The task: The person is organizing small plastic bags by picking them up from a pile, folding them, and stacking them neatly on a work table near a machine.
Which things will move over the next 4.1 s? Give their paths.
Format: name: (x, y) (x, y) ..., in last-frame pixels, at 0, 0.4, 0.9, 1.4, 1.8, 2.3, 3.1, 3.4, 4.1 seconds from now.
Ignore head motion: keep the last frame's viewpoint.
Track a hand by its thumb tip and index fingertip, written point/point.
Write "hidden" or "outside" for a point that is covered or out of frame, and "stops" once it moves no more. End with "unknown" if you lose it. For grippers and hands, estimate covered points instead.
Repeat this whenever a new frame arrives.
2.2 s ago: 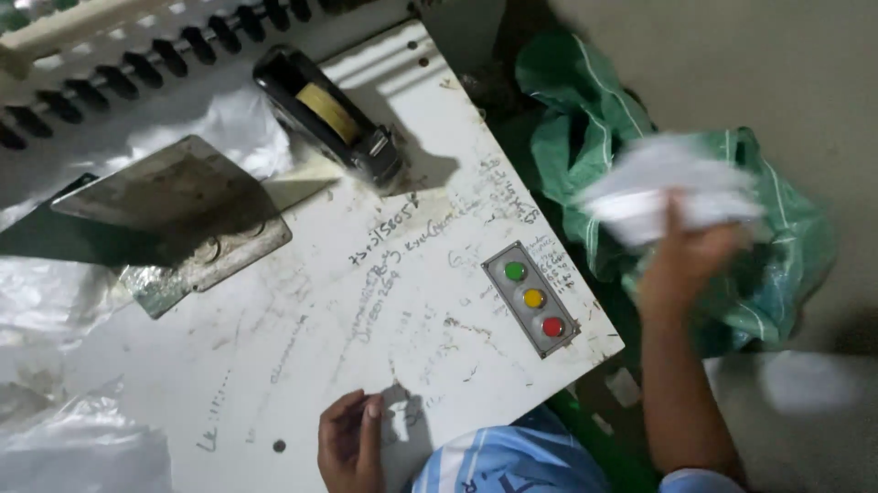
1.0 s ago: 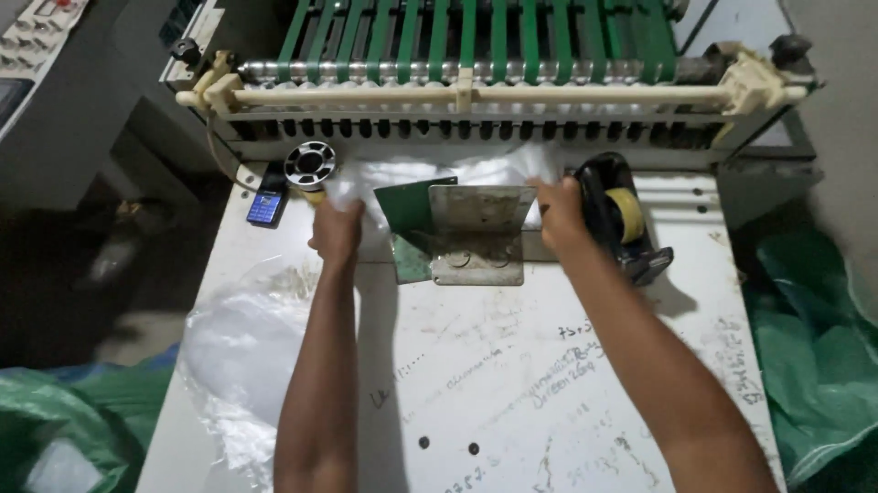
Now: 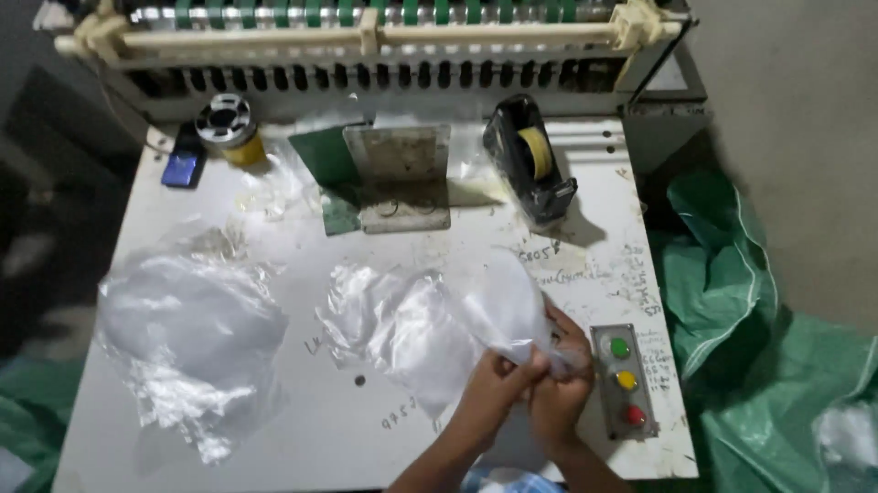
stack of clear plastic bags: (508, 310) (519, 328) (517, 371) (498, 470) (476, 440) (504, 409) (494, 397) (450, 423) (462, 394)
single clear plastic bag: hidden hidden hidden hidden hidden hidden (233, 341) (354, 375) (439, 381)
left hand: (548, 357)/(535, 376) (518, 328)/(518, 346) (532, 359)/(513, 357) (473, 479)/outside (451, 418)/(432, 400) (439, 411)/(433, 391) (284, 356)/(277, 360) (372, 397)/(368, 392) (452, 399)/(445, 390)
right hand: (528, 344)/(543, 327) (542, 356)/(560, 339) (526, 361)/(528, 339) (525, 490)/(519, 461) (503, 451)/(497, 434) (488, 423)/(488, 410) (483, 396)/(492, 388) (444, 430)/(434, 381) (463, 399)/(458, 362)

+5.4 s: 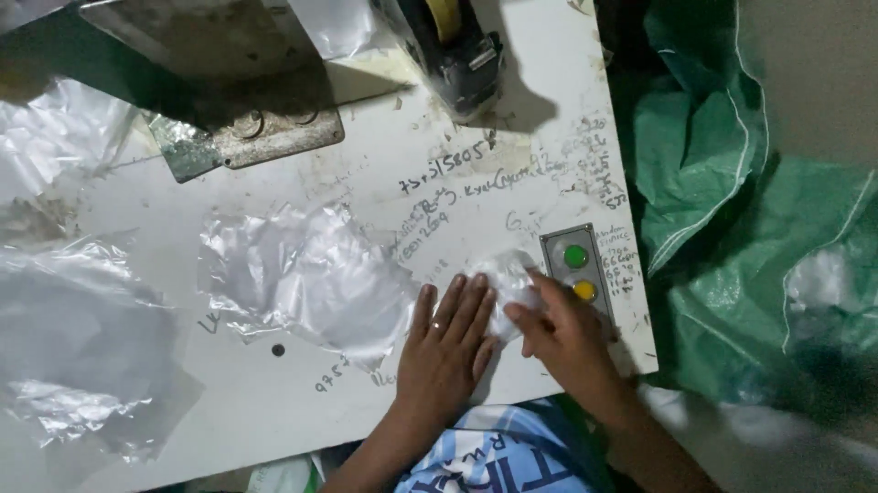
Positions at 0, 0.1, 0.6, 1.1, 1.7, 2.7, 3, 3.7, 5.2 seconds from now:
stack of clear plastic bags: (499, 290) (500, 293) (484, 322) (495, 339) (473, 368) (433, 297) (442, 294) (495, 287) (510, 223)
stack of clear plastic bags: (313, 281) (313, 281) (313, 281) (313, 281) (313, 281) (313, 281) (313, 281) (313, 281) (419, 420)
single clear plastic bag: (499, 285) (499, 287) (485, 314) (495, 332) (472, 363) (424, 308) (431, 305) (481, 298) hidden
left hand: (496, 340)/(493, 289) (492, 341)/(486, 289) (474, 303)/(460, 267) (476, 333)/(478, 328) (461, 348)/(452, 324) (440, 329)/(432, 335) (444, 326)/(442, 330) (466, 327)/(466, 328) (379, 446)/(349, 488)
right hand: (511, 311)/(523, 270) (496, 320)/(517, 281) (487, 392)/(488, 360) (496, 381)/(535, 303) (486, 363)/(498, 298) outside/(460, 56) (482, 95)/(494, 127) (489, 302)/(513, 310) (471, 408)/(453, 377)

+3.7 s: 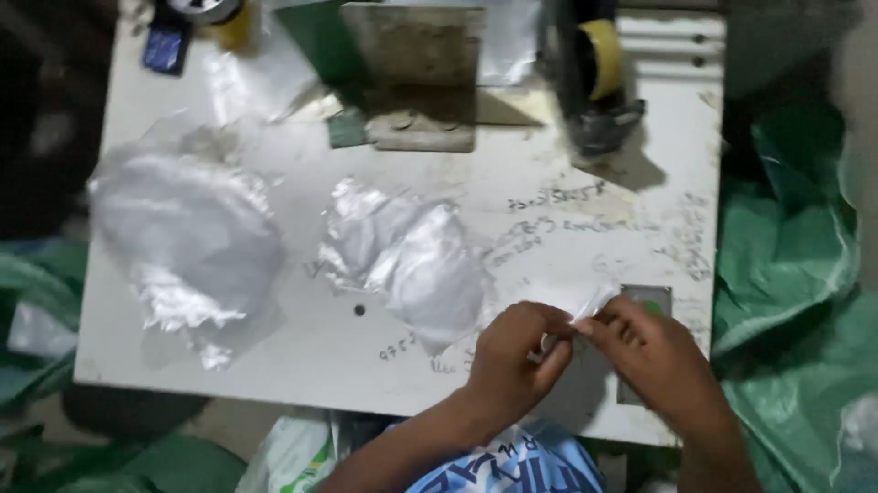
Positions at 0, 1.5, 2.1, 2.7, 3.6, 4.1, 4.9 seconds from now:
stack of clear plastic bags: (576, 318) (605, 262) stops
stack of clear plastic bags: (409, 260) (475, 422) (467, 376) (513, 356) (442, 372) (420, 360) (467, 301)
single clear plastic bag: hidden hidden hidden (203, 266) (408, 336) (418, 341) (466, 300)
left hand: (563, 336)/(566, 336) (447, 426)/(417, 453) (432, 374)/(442, 382) (273, 291)/(267, 299) (404, 348)/(401, 358) (418, 339)/(418, 334) (473, 341)/(463, 321)
right hand: (579, 325)/(593, 341) (524, 426)/(510, 393) (452, 402)/(473, 351) (494, 354)/(499, 334) (436, 374)/(435, 349) (448, 387)/(438, 352) (502, 317)/(501, 297)

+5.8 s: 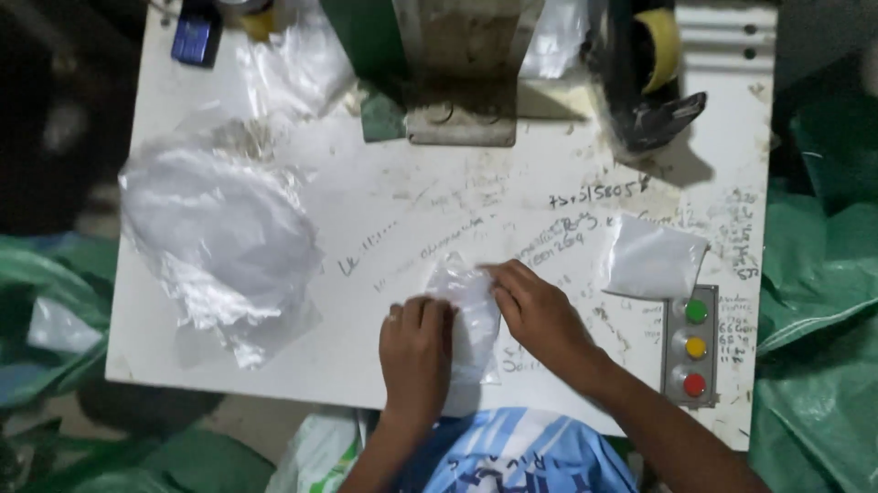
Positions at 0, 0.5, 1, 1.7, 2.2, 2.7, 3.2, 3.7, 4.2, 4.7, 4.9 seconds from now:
stack of clear plastic bags: (654, 259) (654, 259) (654, 259) (654, 259) (654, 259) (654, 259) (654, 259) (654, 259) (643, 289) (869, 364) hidden
stack of clear plastic bags: (464, 322) (472, 341) (454, 332) (469, 380) (474, 387) (451, 330) (477, 323) (564, 363) (638, 271) outside hidden
single clear plastic bag: (464, 312) (472, 332) (454, 326) (469, 376) (474, 387) (451, 330) (477, 323) (564, 363) (638, 271) outside hidden
left hand: (447, 313)/(446, 314) (463, 324)/(454, 321) (444, 335)/(434, 329) (448, 351)/(438, 349) (446, 376)/(435, 378) (451, 363)/(448, 366) (502, 362)/(497, 366) (529, 352)/(518, 346) (529, 347)/(530, 339) (542, 346)/(539, 337) (531, 345)/(530, 337)
right hand: (497, 293)/(483, 279) (485, 379)/(484, 323) (471, 395)/(456, 356) (475, 354)/(484, 351) (522, 312)/(516, 299) (696, 106)/(721, 145) (617, 260)/(611, 276) (559, 354)/(561, 313) (636, 276)/(664, 262) (853, 357)/outside (856, 355)/(856, 346)

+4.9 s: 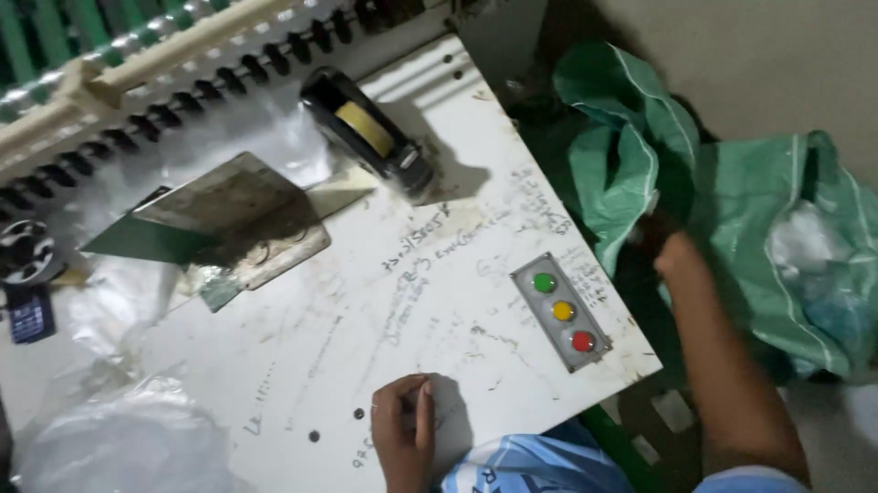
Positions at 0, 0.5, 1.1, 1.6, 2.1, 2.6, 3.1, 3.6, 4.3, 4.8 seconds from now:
stack of clear plastic bags: (291, 148) (291, 148) (268, 126) (414, 253) (426, 316) (458, 479) (442, 476) (454, 416) (452, 395) (450, 395)
stack of clear plastic bags: (121, 301) (121, 301) (109, 240) (338, 378) (340, 357) stops
single clear plastic bag: hidden hidden hidden hidden hidden hidden hidden hidden (160, 476) (200, 456)
left hand: (424, 390)/(423, 383) (161, 342)/(187, 332) (99, 215)/(135, 240) (265, 375)/(265, 354) (417, 356)/(450, 364) outside/(436, 475) (400, 469)/outside (361, 471)/(373, 454) (226, 468)/(205, 474) (235, 471)/(229, 469)
right hand: (715, 222)/(713, 213) (449, 260)/(437, 253) (279, 138)/(292, 131) (442, 259)/(460, 251) (467, 334)/(491, 311) (519, 434)/(485, 383) outside/(459, 458) (449, 440)/(445, 404) (441, 413)/(451, 378) (442, 416)/(457, 376)

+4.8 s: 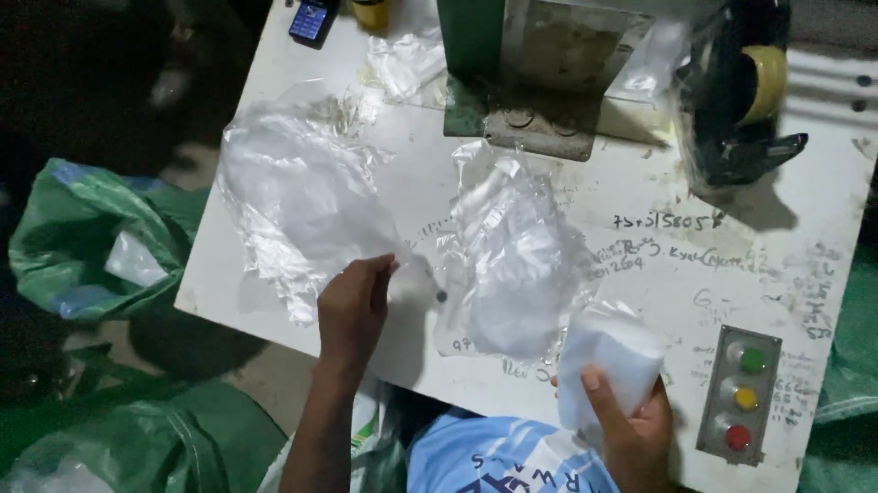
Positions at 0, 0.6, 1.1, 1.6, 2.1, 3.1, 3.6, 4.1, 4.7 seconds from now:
stack of clear plastic bags: (608, 364) (581, 355) (591, 387) (643, 349) (641, 335) (613, 387) (613, 398) (619, 396) (650, 313)
single clear plastic bag: (377, 233) (535, 335) (569, 359) (644, 347) (645, 327) (615, 381) (613, 395) (619, 396) (650, 313)
left hand: (392, 266)/(388, 261) (526, 333)/(519, 351) (563, 357)/(562, 346) (639, 392)/(643, 367) (626, 360)/(640, 334) (607, 362)/(599, 352) (609, 371)/(608, 352) (605, 365)/(606, 358) (654, 339)/(649, 346)
right hand: (589, 374)/(610, 354) (578, 356)/(587, 333) (586, 370)/(598, 331) (681, 369)/(658, 355) (649, 354)/(655, 349) (628, 386)/(631, 370) (628, 390)/(627, 358) (638, 373)/(633, 358) (818, 102)/(833, 154)

